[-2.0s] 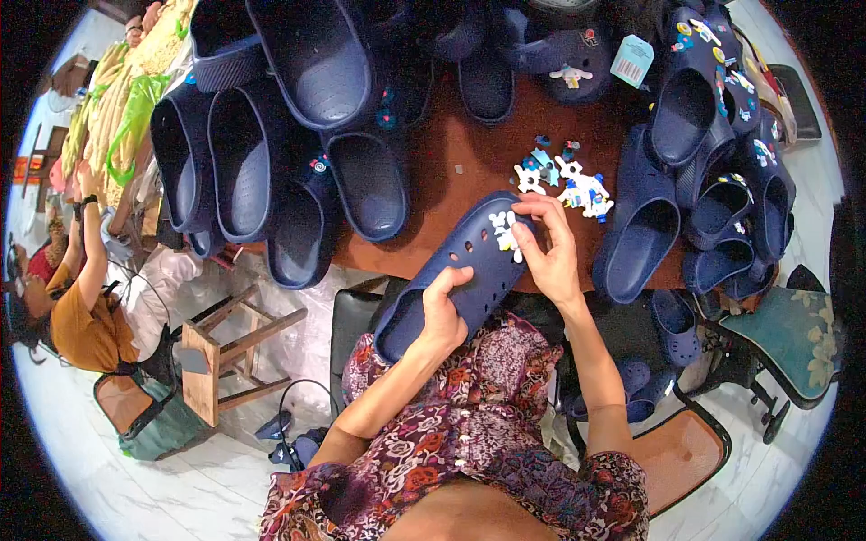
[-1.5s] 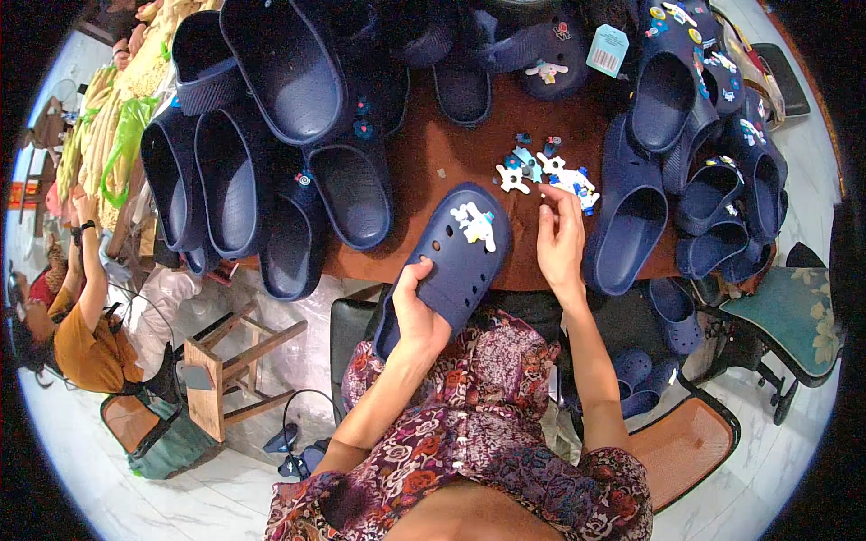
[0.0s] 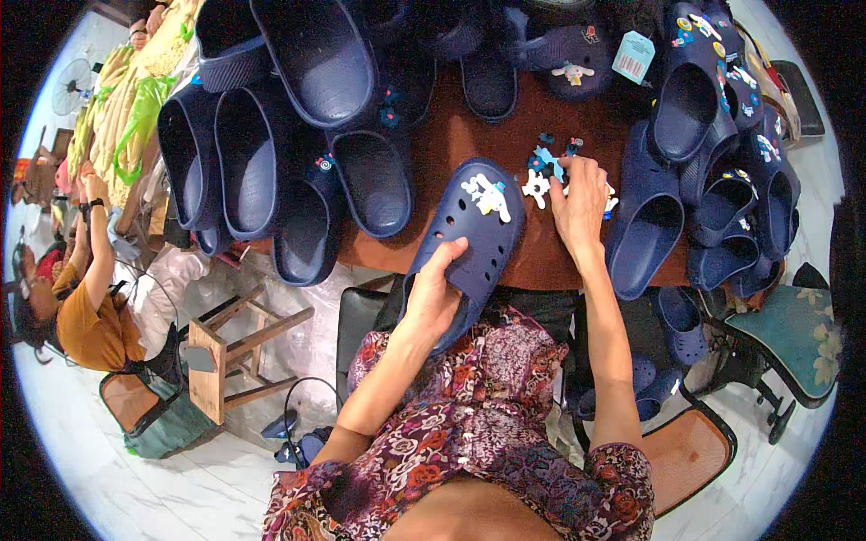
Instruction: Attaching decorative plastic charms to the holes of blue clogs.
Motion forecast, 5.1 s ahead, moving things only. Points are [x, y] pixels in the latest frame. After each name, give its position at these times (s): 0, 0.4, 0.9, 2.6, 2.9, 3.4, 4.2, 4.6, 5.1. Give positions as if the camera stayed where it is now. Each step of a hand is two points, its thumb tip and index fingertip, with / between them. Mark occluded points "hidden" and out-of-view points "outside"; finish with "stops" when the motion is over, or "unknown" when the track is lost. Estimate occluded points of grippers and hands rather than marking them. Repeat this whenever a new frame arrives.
navy clog with white puppy charm: [461, 250] [465, 245] [455, 248] [451, 258] [442, 262] [444, 260] [441, 261] [443, 262] [444, 268]
blue ALICE banner charm: [549, 162] [553, 165] [480, 226] [476, 245] [485, 248] [481, 255] [480, 260] [491, 253] [493, 250]
left hand: [461, 241]/[468, 229] [448, 237]/[464, 224] [449, 232]/[475, 228] [470, 246]/[472, 241] [479, 250]/[478, 245] [489, 257]/[486, 245] [487, 259]/[483, 245] [482, 263]/[481, 244] [486, 273]/[480, 243]
right hand: [558, 180]/[565, 162] [567, 178]/[571, 175] [512, 229]/[509, 219] [491, 266]/[490, 250] [494, 257]/[489, 234] [503, 256]/[509, 240] [505, 257]/[505, 242] [498, 258]/[499, 234] [496, 252]/[500, 236]

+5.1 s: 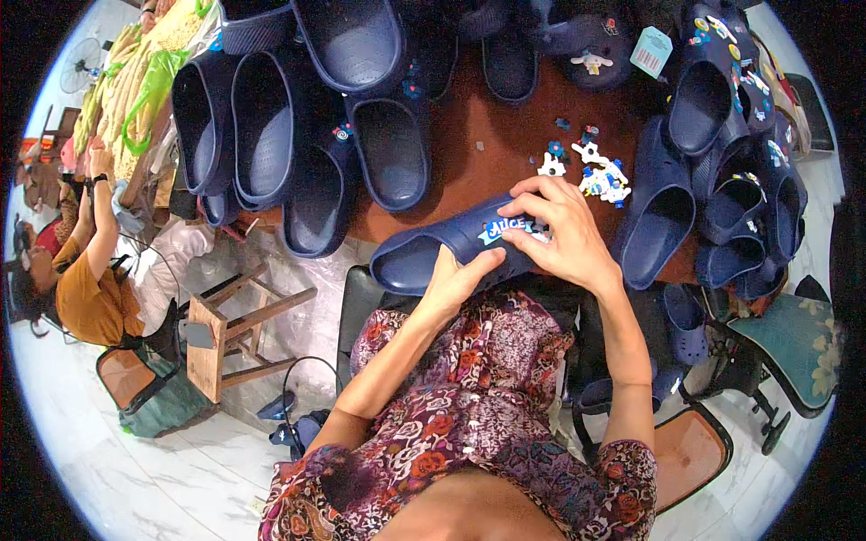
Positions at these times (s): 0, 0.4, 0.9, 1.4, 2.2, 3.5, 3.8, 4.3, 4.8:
navy clog with white puppy charm: [457, 245] [461, 248] [464, 246] [474, 233] [475, 228] stops
white puppy charm: hidden hidden hidden [513, 195] [518, 179] [509, 182] [514, 184] [497, 179] [489, 172]
blue ALICE banner charm: [510, 227] [508, 216] [511, 218] [472, 202] [477, 189] [473, 200] [474, 202] [461, 200] [454, 195]
left hand: [500, 252]/[494, 223] [504, 250]/[494, 222] [498, 270]/[489, 240] [493, 254]/[481, 233] [498, 237]/[487, 218] [510, 247]/[497, 227] [511, 248]/[500, 228] [504, 251]/[489, 227] [500, 247]/[478, 216]
right hand: [511, 230]/[516, 215] [506, 220]/[512, 204] [506, 219]/[516, 200] [585, 176]/[584, 165] [573, 160]/[577, 153] [524, 234]/[530, 227] [524, 234]/[531, 229] [546, 219]/[545, 214] [578, 172]/[576, 150]

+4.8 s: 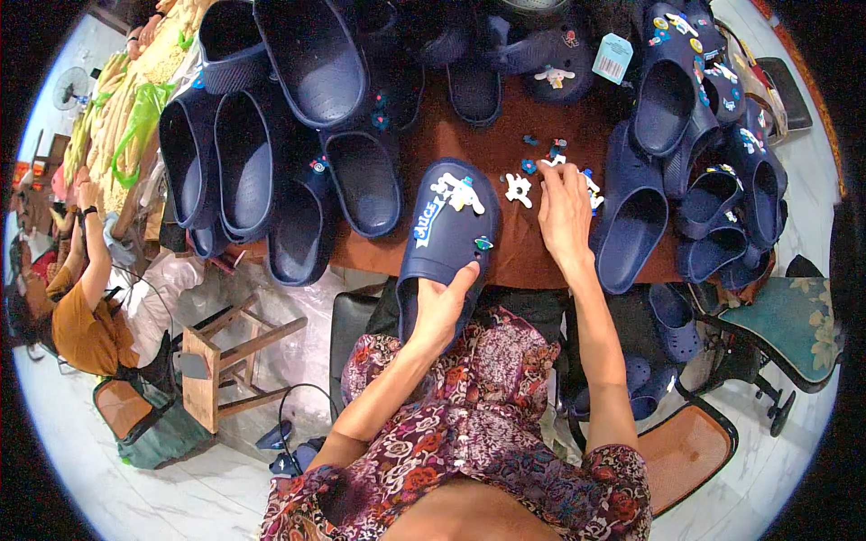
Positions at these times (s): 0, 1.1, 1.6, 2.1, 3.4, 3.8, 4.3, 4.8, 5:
small round pink-blue charm: [530, 139] [530, 139] [536, 138] [489, 251] [476, 260] stops
left hand: [475, 265]/[452, 237] [472, 267]/[452, 241] [472, 264]/[455, 240] [471, 265]/[456, 241] [480, 265]/[464, 247] stops
right hand: [547, 186]/[543, 164] [538, 150]/[541, 136] [536, 144]/[545, 129] [499, 248]/[493, 241] [486, 263]/[494, 243] stops

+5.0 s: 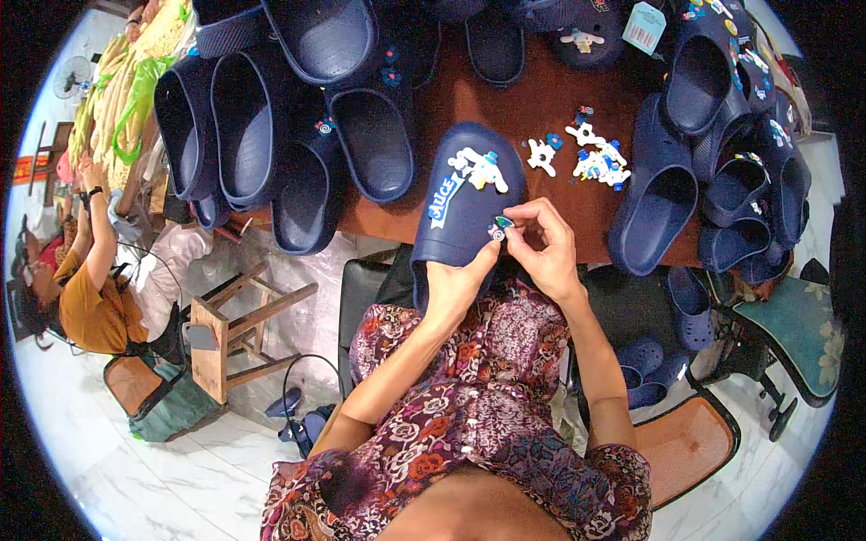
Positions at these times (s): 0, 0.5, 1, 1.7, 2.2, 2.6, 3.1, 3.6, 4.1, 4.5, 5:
white puppy charm: [482, 169] [482, 169] [476, 171] [479, 167] [478, 170] [480, 169] [477, 168] [479, 169] [480, 168] [485, 169] [463, 152]
small teal charm: [503, 222] [504, 222] [501, 222] [502, 219] [503, 221] [504, 221] [503, 220] [503, 221] [503, 219] [508, 223] [498, 202]
small round pink-blue charm: [497, 233] [496, 233] [492, 231] [496, 232] [495, 232] [496, 233] [494, 230] [494, 232] [495, 230] [500, 234] [491, 215]
small round pink-blue charm: [586, 111] [586, 111] [586, 111] [586, 111] [586, 111] [586, 111] [586, 111] [586, 111] [586, 111] [592, 117] [482, 246]
left hand: [497, 242]/[480, 218] [497, 241]/[480, 218] [494, 240]/[479, 222] [489, 252]/[468, 222] [481, 261]/[468, 229] [480, 264]/[469, 235] [476, 258]/[469, 239] [477, 259]/[471, 241] [479, 262]/[470, 236] [485, 259]/[475, 231] [474, 238]/[475, 226]
right hand: [509, 231]/[508, 215] [506, 234]/[507, 216] [501, 236]/[506, 216] [588, 173]/[591, 152] [609, 156]/[608, 134] [599, 137]/[593, 119] [633, 151]/[629, 150] [607, 176]/[611, 161] [602, 119]/[599, 106] [598, 119]/[594, 111] [499, 243]/[503, 233]

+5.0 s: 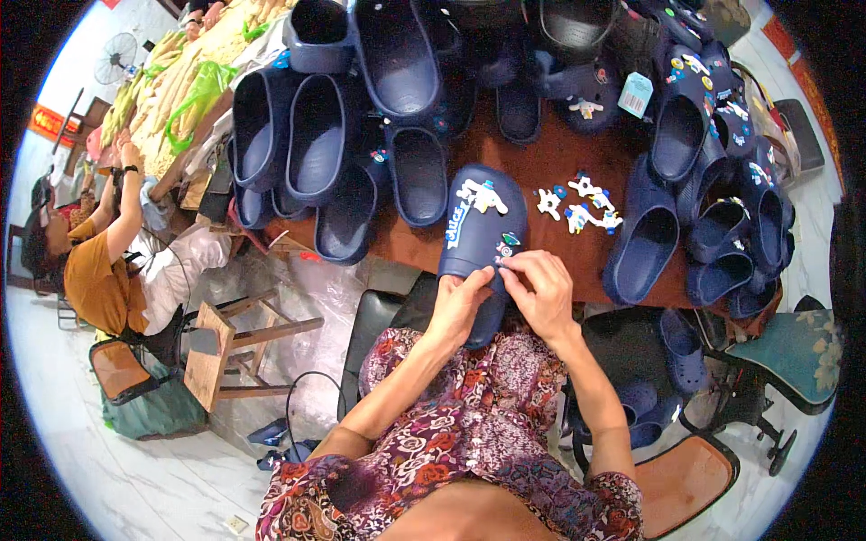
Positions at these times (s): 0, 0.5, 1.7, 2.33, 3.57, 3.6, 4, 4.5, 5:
navy clog with white puppy charm: [483, 249] [482, 257] [476, 254] [487, 252] [504, 270] [502, 267] [482, 250] [513, 237] [689, 156]
white puppy charm: [484, 196] [484, 212] [471, 205] [478, 204] [505, 224] [504, 222] [467, 198] [507, 167] [692, 65]
blue ALICE banner charm: [456, 222] [459, 237] [445, 228] [453, 228] [476, 245] [473, 242] [446, 227] [480, 202] [669, 76]
small teal charm: [510, 239] [510, 256] [496, 252] [502, 254] [524, 276] [521, 274] [494, 244] [545, 209] hidden
small round pink-blue charm: [503, 250] [505, 265] [488, 263] [494, 265] [514, 287] [510, 284] [486, 255] [541, 223] hidden
small round pink-blue charm: [497, 266] [499, 283] [480, 276] [485, 276] [504, 295] [502, 292] [519, 269] [539, 238] hidden
left hand: [488, 268]/[490, 259] [497, 279]/[491, 265] [484, 281]/[478, 261] [489, 279]/[485, 253] [513, 298]/[504, 272] [510, 296]/[501, 270] [488, 270]/[481, 248] [531, 276]/[534, 253] [517, 258]/[522, 246]
right hand: [509, 270]/[513, 262] [508, 288]/[511, 282] [497, 295]/[499, 284] [513, 295]/[517, 285] [535, 260]/[545, 241] [535, 261]/[545, 242] [496, 332]/[520, 299] [536, 325]/[545, 310] [692, 238]/[682, 220]

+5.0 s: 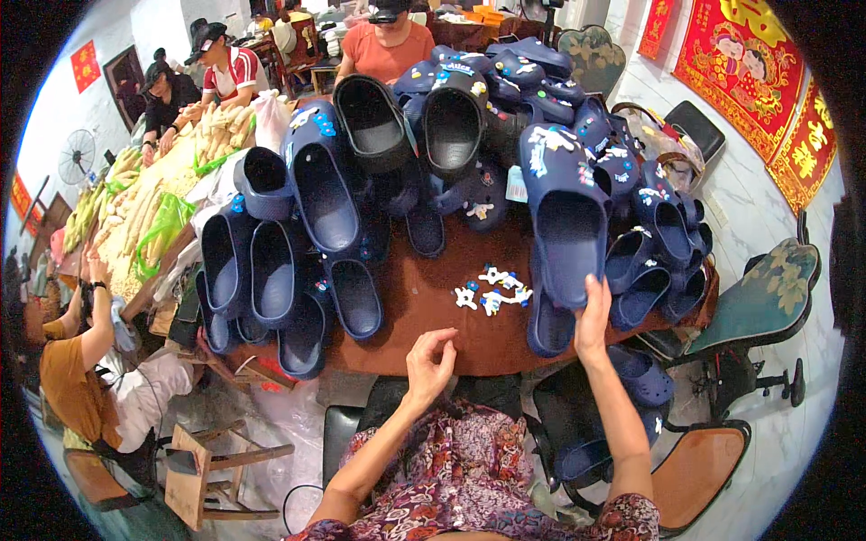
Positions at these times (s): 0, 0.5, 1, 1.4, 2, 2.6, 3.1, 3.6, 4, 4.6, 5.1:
navy clog with white puppy charm: [564, 214] [559, 117] [551, 153] stops
plain navy clog: [549, 318] [549, 318] [549, 318] [549, 318] [558, 304] [538, 337] [435, 347] [423, 334] stops
navy clog with colorful charms: [548, 194] [548, 194] [548, 194] [548, 194] [548, 194] [548, 194] [548, 194] [548, 194] [548, 194] [516, 217] [531, 217]
left hand: [449, 344]/[451, 333] [447, 359]/[454, 349] [447, 364]/[454, 355] [447, 366]/[454, 357] [448, 364]/[456, 356] [429, 358]/[440, 352] [397, 373]/[404, 370] [415, 361]/[418, 350] [414, 349]/[412, 336] stops
right hand: [589, 275]/[579, 266] [591, 132]/[572, 143] [574, 172]/[580, 169] [567, 273]/[579, 261] [583, 278]/[585, 268] [580, 328]/[582, 319] [455, 347]/[460, 332] [433, 356]/[441, 333] [504, 294]/[523, 277] [499, 282]/[513, 281] [529, 264]/[535, 276]

